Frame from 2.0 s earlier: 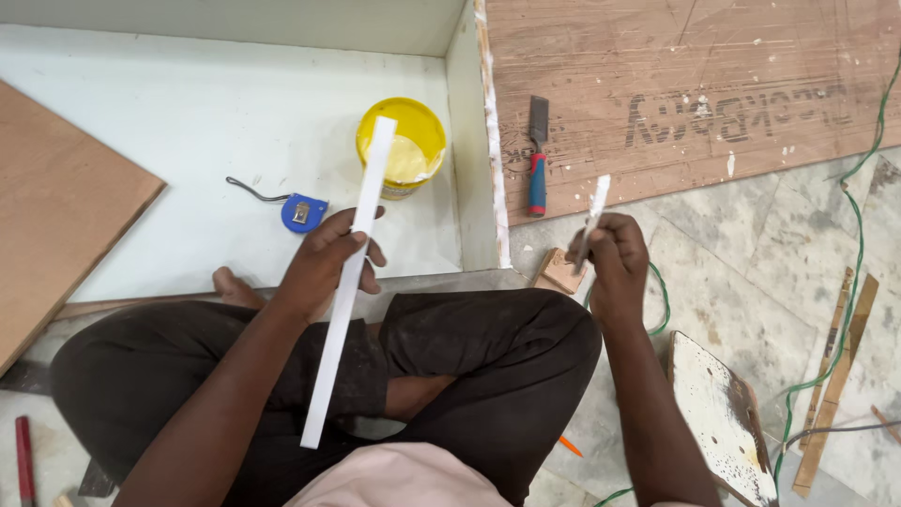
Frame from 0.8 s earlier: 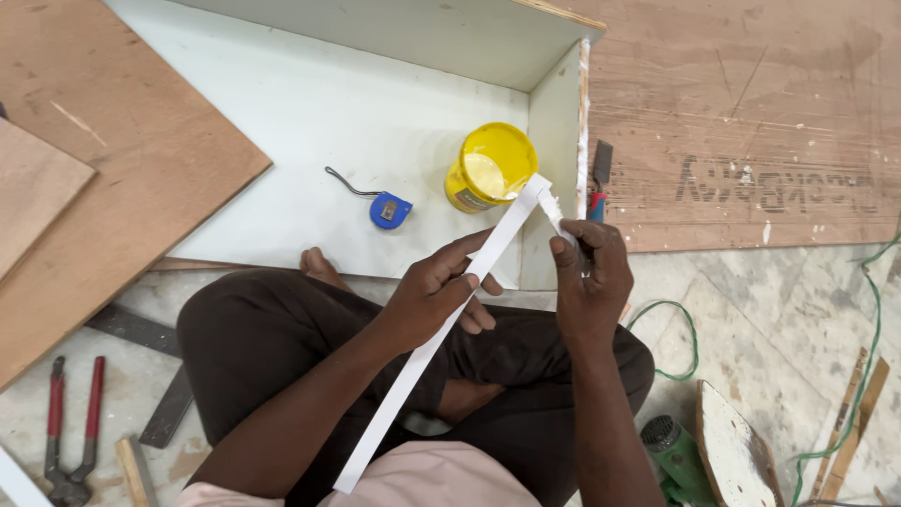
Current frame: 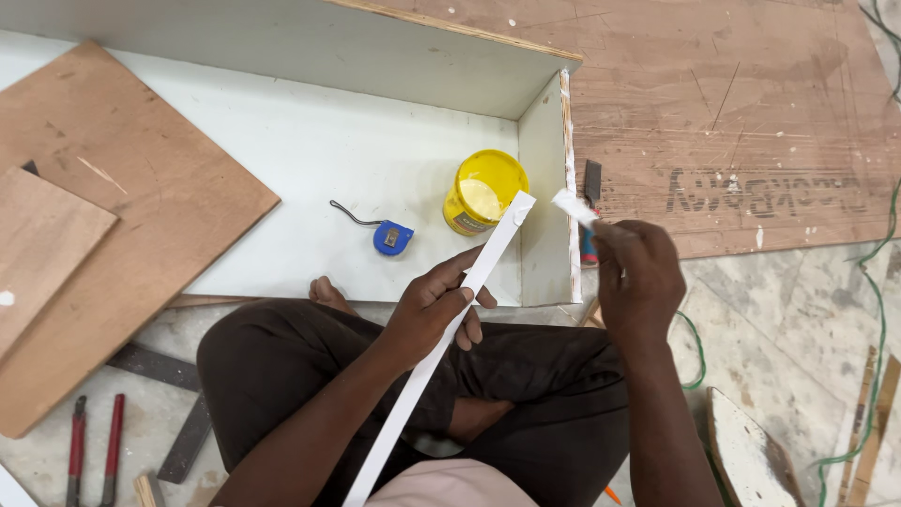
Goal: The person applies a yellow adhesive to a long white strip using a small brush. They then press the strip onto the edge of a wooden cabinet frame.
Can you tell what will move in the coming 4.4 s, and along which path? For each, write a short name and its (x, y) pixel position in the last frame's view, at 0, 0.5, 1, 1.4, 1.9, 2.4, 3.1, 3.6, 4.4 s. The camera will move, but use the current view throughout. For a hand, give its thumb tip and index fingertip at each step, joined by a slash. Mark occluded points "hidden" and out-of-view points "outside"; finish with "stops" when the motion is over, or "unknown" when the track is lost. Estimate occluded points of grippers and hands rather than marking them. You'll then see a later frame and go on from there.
small flat glue applicator: (590, 221) (557, 220) (571, 216) (577, 204) (565, 228) (534, 214) (530, 260) (543, 243) (509, 246)
left hand: (467, 292)/(486, 249) (466, 297)/(490, 251) (461, 294)/(485, 248) (465, 295)/(487, 252) (460, 290)/(483, 252) (462, 290)/(490, 252) (458, 286)/(476, 233) (466, 290)/(484, 239) (462, 280)/(466, 231)
right hand: (596, 237)/(599, 225) (567, 234)/(560, 220) (575, 230)/(571, 213) (578, 218)/(582, 202) (570, 243)/(570, 224) (538, 227)/(540, 212) (540, 258)/(532, 258) (553, 241)/(543, 238) (516, 266)/(506, 247)

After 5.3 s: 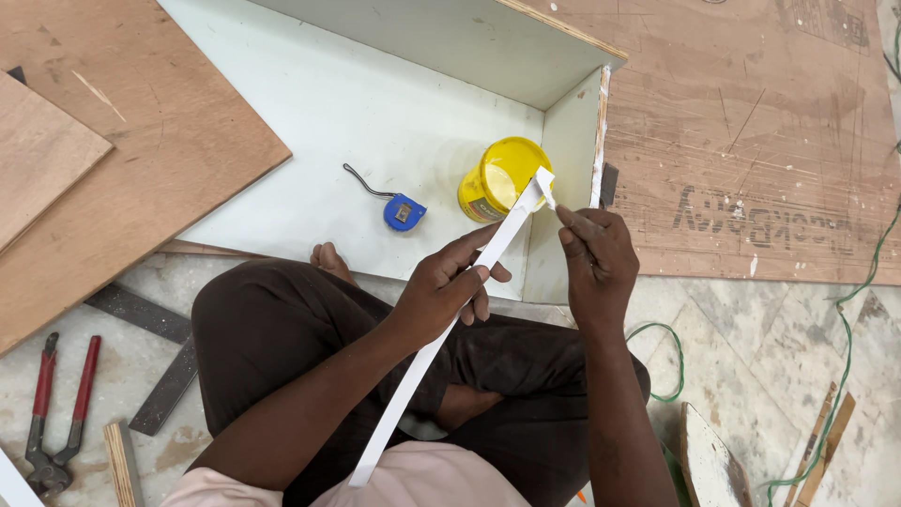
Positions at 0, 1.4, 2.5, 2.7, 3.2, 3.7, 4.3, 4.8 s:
long white edge-banding strip: (441, 330) (448, 314) (463, 273) (467, 268) stops
small flat glue applicator: (558, 210) (521, 231) (551, 198) (534, 210) (525, 227) (544, 211) (539, 208) (546, 211)
left hand: (485, 270)/(497, 224) (475, 258)/(492, 243) (468, 269)/(487, 229) (471, 269)/(491, 228) (470, 266)/(484, 258) (475, 267)/(494, 245) (474, 265)/(492, 233) (471, 266)/(493, 234)
right hand: (560, 231)/(563, 209) (526, 249)/(524, 231) (555, 217)/(556, 195) (538, 226)/(536, 205) (523, 242)/(525, 222) (546, 226)/(545, 206) (535, 222)/(536, 203) (545, 224)/(545, 205)

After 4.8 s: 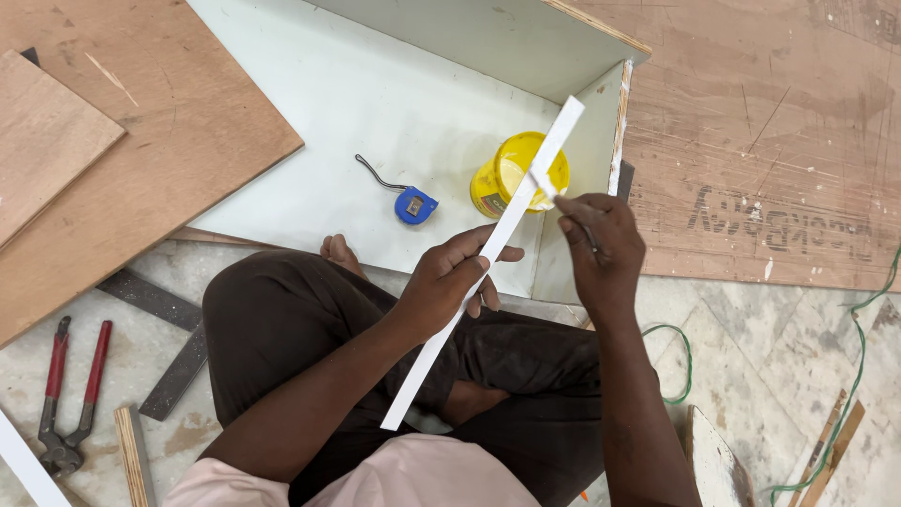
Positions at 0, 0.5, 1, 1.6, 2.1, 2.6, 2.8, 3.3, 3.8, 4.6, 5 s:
long white edge-banding strip: (481, 263) (485, 254) (494, 250) (488, 245) (499, 230) (456, 183) (458, 178) (456, 169) (471, 177) (495, 182) (493, 168)
small flat glue applicator: (562, 206) (537, 222) (567, 208) (543, 234) (558, 200) (584, 176) (550, 173) (543, 175) (586, 193) (533, 180) (527, 223)
left hand: (482, 260)/(506, 228) (483, 249)/(501, 243) (483, 250)/(505, 245) (475, 252)/(505, 222) (483, 258)/(502, 212) (449, 212)/(460, 180) (444, 226)/(458, 179) (442, 213)/(460, 170) (446, 216)/(470, 185) (459, 230)/(483, 199) (457, 222)/(477, 190)
right hand: (560, 220)/(562, 200) (533, 237)/(536, 218) (574, 222)/(573, 204) (553, 240)/(550, 228) (555, 214)/(556, 192) (597, 196)/(594, 182) (560, 174)/(563, 177) (552, 172)/(551, 173) (597, 205)/(589, 198) (533, 203)/(534, 180) (540, 251)/(534, 228)

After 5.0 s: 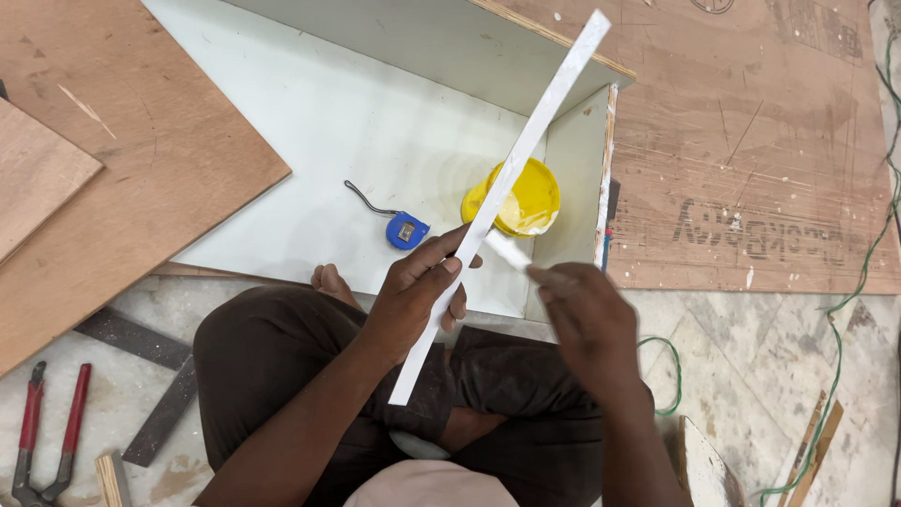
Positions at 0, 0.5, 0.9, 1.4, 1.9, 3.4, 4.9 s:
long white edge-banding strip: (491, 208) (497, 218) (499, 221) (499, 215) (489, 214) (521, 171) (518, 167)
small flat glue applicator: (528, 266) (547, 207) (560, 189) (557, 194) (511, 238) (517, 235) (517, 234)
right hand: (541, 293)/(536, 271) (553, 228)/(550, 204) (567, 210)/(566, 188) (568, 216)/(562, 190) (522, 260)/(515, 235) (532, 258)/(525, 236) (525, 253)/(520, 230)

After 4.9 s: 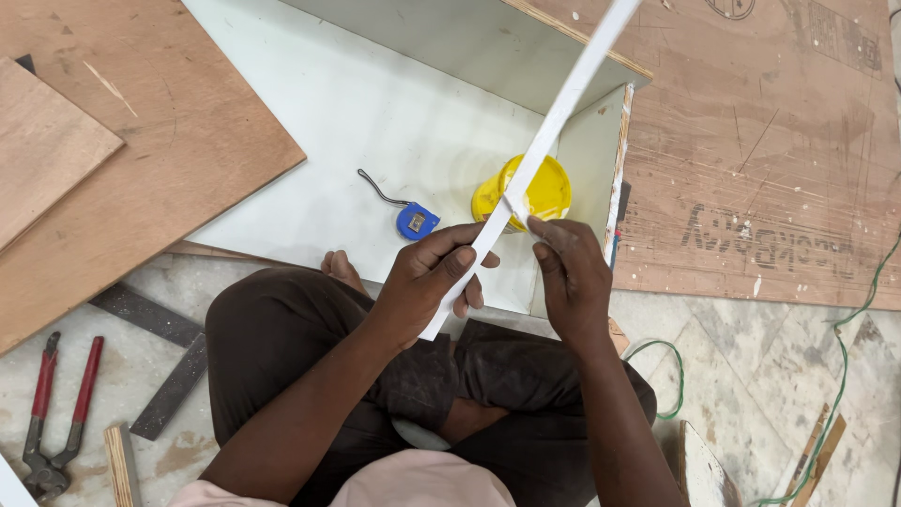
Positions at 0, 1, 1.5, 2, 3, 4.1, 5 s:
long white edge-banding strip: (535, 156) (571, 138) (545, 142) (544, 134) (577, 80) (554, 67) (572, 66)
small flat glue applicator: (531, 224) (539, 226) (539, 239) (511, 227) (566, 139) (524, 195) (540, 166)
left hand: (469, 250)/(489, 229) (468, 252)/(484, 229) (464, 244)/(479, 221) (462, 238)/(477, 220) (473, 185)/(489, 172) (462, 181)/(480, 167) (462, 193)/(483, 177)
right hand: (537, 243)/(534, 220) (547, 242)/(541, 222) (548, 259)/(546, 237) (524, 248)/(519, 227) (573, 163)/(573, 140) (532, 218)/(526, 197) (547, 187)/(546, 165)

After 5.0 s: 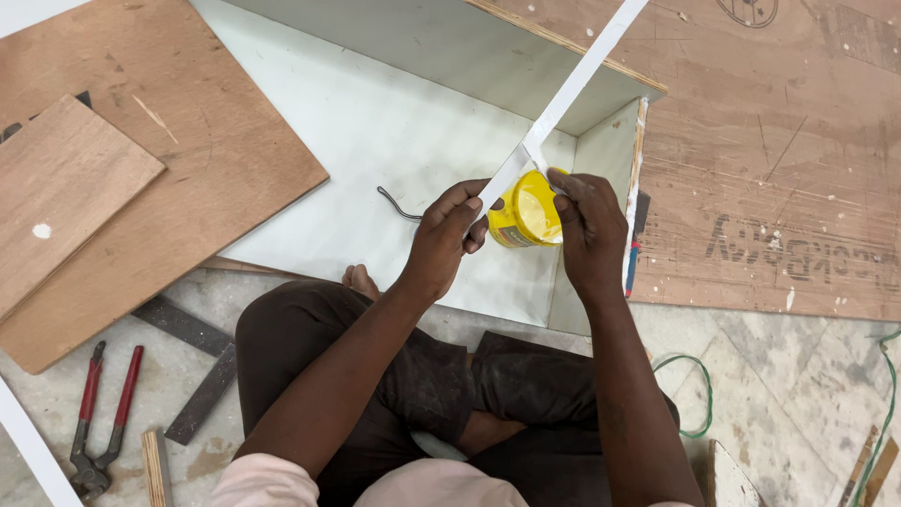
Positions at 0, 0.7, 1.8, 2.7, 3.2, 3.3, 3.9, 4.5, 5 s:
long white edge-banding strip: (580, 77) (584, 73) (560, 75) (570, 69) (576, 65) (581, 62) (551, 49) (607, 39) (601, 55)
small flat glue applicator: (550, 176) (591, 133) (535, 188) (527, 188) (559, 191) (576, 184) (542, 210) (677, 103) (684, 7)
left hand: (475, 203)/(496, 187) (472, 196)/(492, 181) (477, 205)/(495, 178) (485, 208)/(495, 182) (484, 207)/(490, 190) (486, 206)/(491, 189) (498, 221)/(498, 204) (500, 232)/(505, 219) (493, 230)/(505, 218)
right hand: (558, 196)/(556, 175) (603, 158)/(599, 136) (545, 208)/(538, 189) (534, 207)/(529, 184) (558, 209)/(566, 189) (577, 205)/(573, 187) (520, 219)/(516, 213) (675, 121)/(648, 106) (679, 35)/(657, 22)

